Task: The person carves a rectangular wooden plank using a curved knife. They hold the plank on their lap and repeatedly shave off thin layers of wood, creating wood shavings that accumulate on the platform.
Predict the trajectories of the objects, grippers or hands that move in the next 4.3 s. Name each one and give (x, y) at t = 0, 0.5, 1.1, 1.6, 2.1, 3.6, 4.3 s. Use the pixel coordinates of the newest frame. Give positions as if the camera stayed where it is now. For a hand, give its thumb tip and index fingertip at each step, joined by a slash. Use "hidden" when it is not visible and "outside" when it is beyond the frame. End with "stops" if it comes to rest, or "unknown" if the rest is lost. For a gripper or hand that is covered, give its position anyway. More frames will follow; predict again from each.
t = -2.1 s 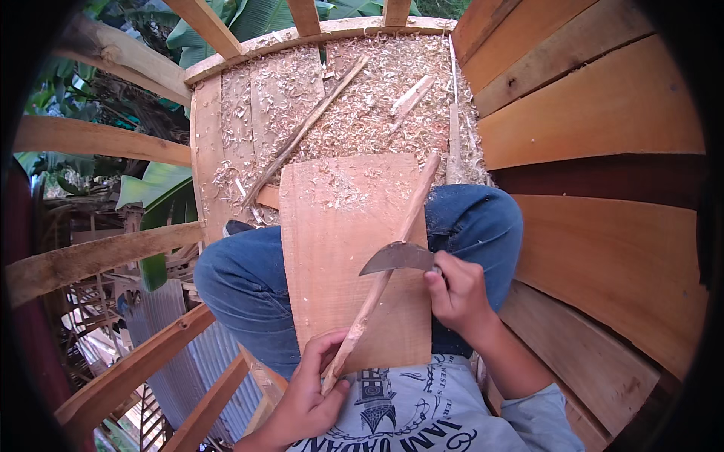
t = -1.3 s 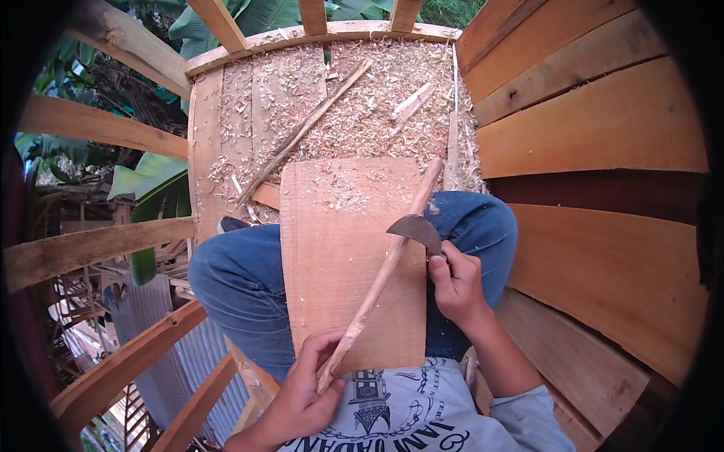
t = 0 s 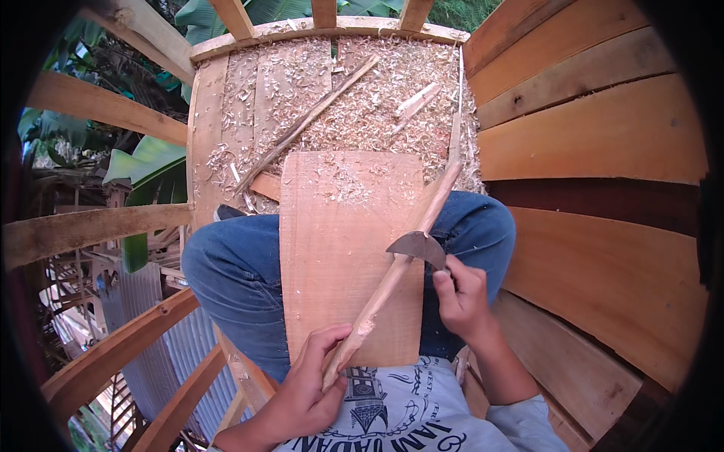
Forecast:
curved knife: (429, 250) (431, 246) (400, 299) (388, 301) (391, 291) (469, 189) (466, 197)
axe-shaped carved wooden plank: (388, 284) (387, 284) (392, 282) (389, 279) (384, 277) (380, 273) (365, 267)
left hand: (343, 380)/(348, 331) (343, 378)/(347, 330) (342, 378)/(348, 329) (341, 377)/(344, 328) (339, 376)/(340, 327) (341, 380)/(333, 332) (329, 375)/(321, 324)
right hand: (424, 281)/(435, 289) (423, 278)/(436, 286) (415, 293)/(423, 294) (406, 286)/(419, 291) (418, 262)/(427, 272) (465, 213)/(475, 240) (457, 221)/(464, 247)

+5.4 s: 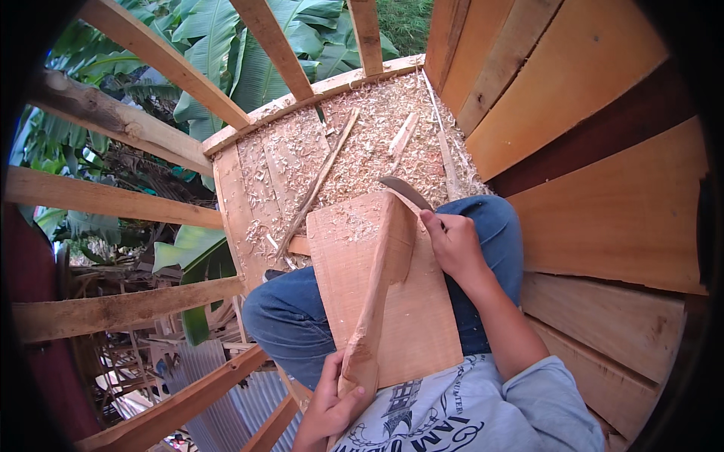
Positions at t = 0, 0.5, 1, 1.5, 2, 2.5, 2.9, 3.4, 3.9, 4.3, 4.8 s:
curved knife: (414, 198) (401, 255) (396, 289) (445, 206) (458, 221) (445, 294) (467, 208) (429, 289) (425, 292) (448, 210) (425, 273)
axe-shaped carved wooden plank: (374, 296) (370, 296) (373, 300) (380, 296) (363, 301) (400, 293) (394, 299) (382, 298) stops
left hand: (365, 389)/(354, 350) (360, 384)/(351, 348) (362, 386)/(353, 350) (371, 392)/(359, 353) (360, 391)/(350, 345) (392, 379)/(381, 337) (389, 382)/(377, 341) (386, 378)/(375, 339) (385, 377)/(371, 338) stops
right hand: (422, 212)/(437, 235) (400, 260)/(432, 264) (396, 298)/(430, 295) (446, 225)/(456, 251) (456, 239)/(465, 266) (445, 303)/(477, 304) (471, 231)/(501, 242) (431, 298)/(467, 295) (422, 304)/(458, 298) (453, 224)/(484, 236) (419, 282)/(459, 274)

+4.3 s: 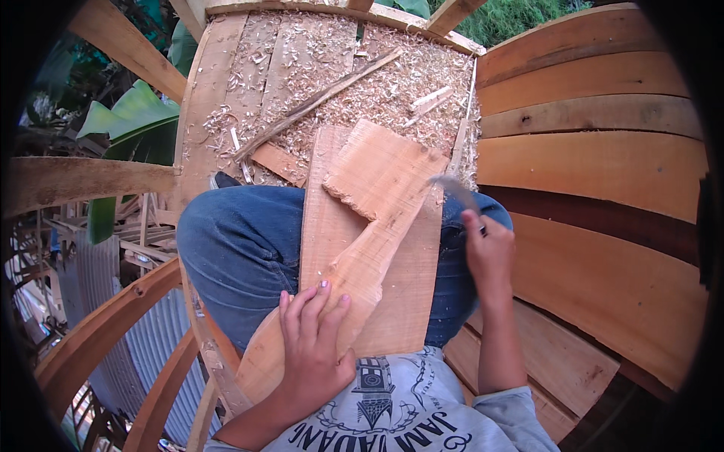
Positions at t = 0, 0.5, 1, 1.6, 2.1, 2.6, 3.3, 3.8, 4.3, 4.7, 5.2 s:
curved knife: (464, 197) (417, 248) (501, 181) (469, 186) (421, 227) (441, 192) (402, 237) (439, 195) (401, 238) (437, 187) (414, 213)
axe-shaped carved wooden plank: (364, 260) (363, 256) (365, 261) (361, 252) (361, 251) (362, 245) (361, 251) (363, 248) (361, 253) stops
right hand: (467, 214)/(482, 237) (411, 255)/(449, 263) (491, 203)/(497, 230) (471, 196)/(487, 221) (419, 237)/(455, 248) (439, 203)/(470, 220) (420, 236)/(444, 244) (439, 212)/(458, 227) (416, 231)/(439, 239) (431, 209)/(450, 221) (433, 205)/(448, 221)

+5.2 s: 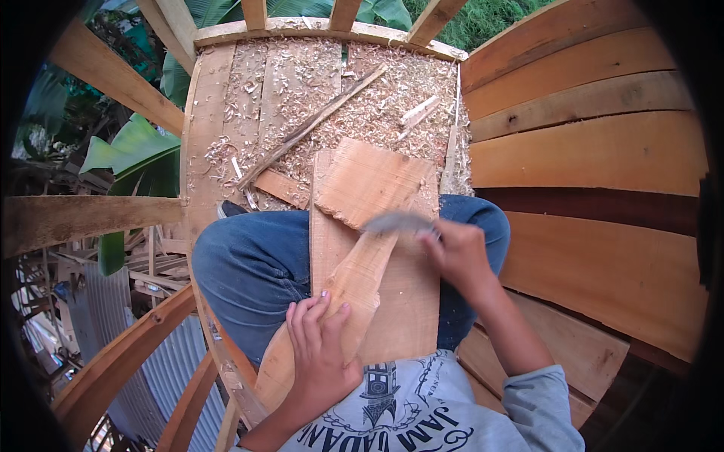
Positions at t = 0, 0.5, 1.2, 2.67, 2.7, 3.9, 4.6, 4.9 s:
curved knife: (412, 223) (433, 200) (410, 247) (458, 196) (458, 195) (434, 218) (450, 186) (443, 204)
right hand: (429, 214)/(445, 227) (438, 218)/(453, 229) (418, 252)/(447, 259) (461, 209)/(487, 227) (461, 208)/(486, 228) (435, 228)/(468, 237) (449, 213)/(467, 227) (441, 219)/(465, 235)

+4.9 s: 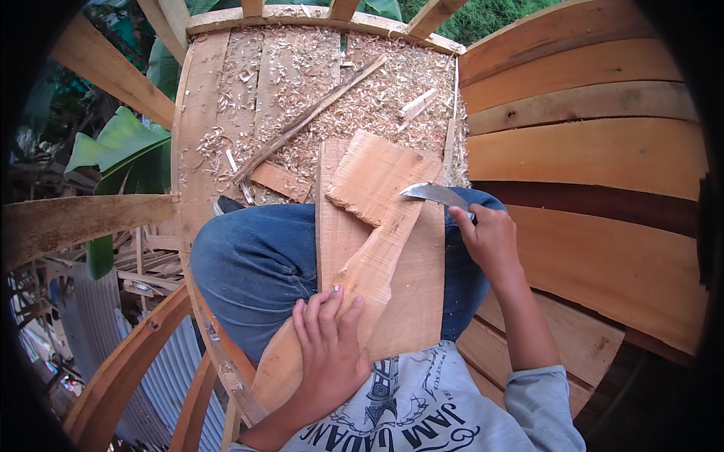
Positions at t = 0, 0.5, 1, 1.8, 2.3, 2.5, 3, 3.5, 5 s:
curved knife: (446, 198) (403, 245) (407, 227) (441, 152) (445, 152) (447, 158) (433, 115) (419, 109) (480, 149)
axe-shaped carved wooden plank: (374, 260) (372, 265) (370, 262) (362, 260) (345, 245) (345, 242) (306, 234) (309, 268) (392, 261)
left hand: (355, 349)/(356, 303) (354, 347)/(354, 304) (354, 347)/(352, 303) (350, 354)/(343, 307) (328, 366)/(324, 309) (329, 362)/(324, 305) (291, 343)/(271, 298) (305, 352)/(283, 312) (368, 352)/(363, 299)
right hand: (445, 213)/(466, 228) (428, 225)/(452, 233) (426, 218)/(449, 221) (447, 174)/(455, 208) (444, 190)/(440, 191) (446, 194)/(443, 195) (427, 145)/(424, 149) (416, 139)/(413, 140) (480, 165)/(466, 183)

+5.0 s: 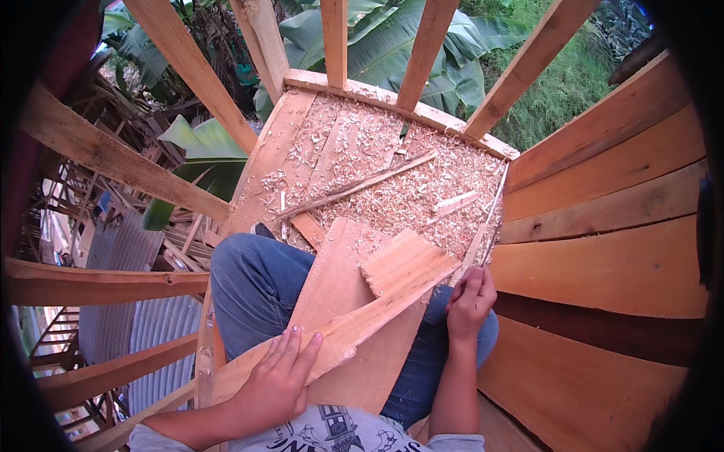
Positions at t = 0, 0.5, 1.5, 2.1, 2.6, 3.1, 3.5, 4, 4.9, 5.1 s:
curved knife: (482, 253) (411, 352) (388, 357) (396, 356) (471, 314) (410, 338) (393, 345) (430, 324) (429, 315) (431, 308)
left hand: (302, 382)/(316, 337) (309, 392)/(317, 343) (314, 392)/(320, 347) (314, 392)/(322, 349) (312, 391)/(320, 347) (312, 388)/(321, 347) (313, 387)/(322, 346) (320, 387)/(327, 342) stops
right hand: (476, 268)/(460, 283) (408, 368)/(416, 382) (393, 369)/(413, 386) (402, 366)/(419, 383) (458, 336)/(468, 360) (414, 348)/(434, 366) (395, 358)/(419, 376) (428, 337)/(452, 356) (425, 327)/(450, 346) (430, 319)/(456, 337)

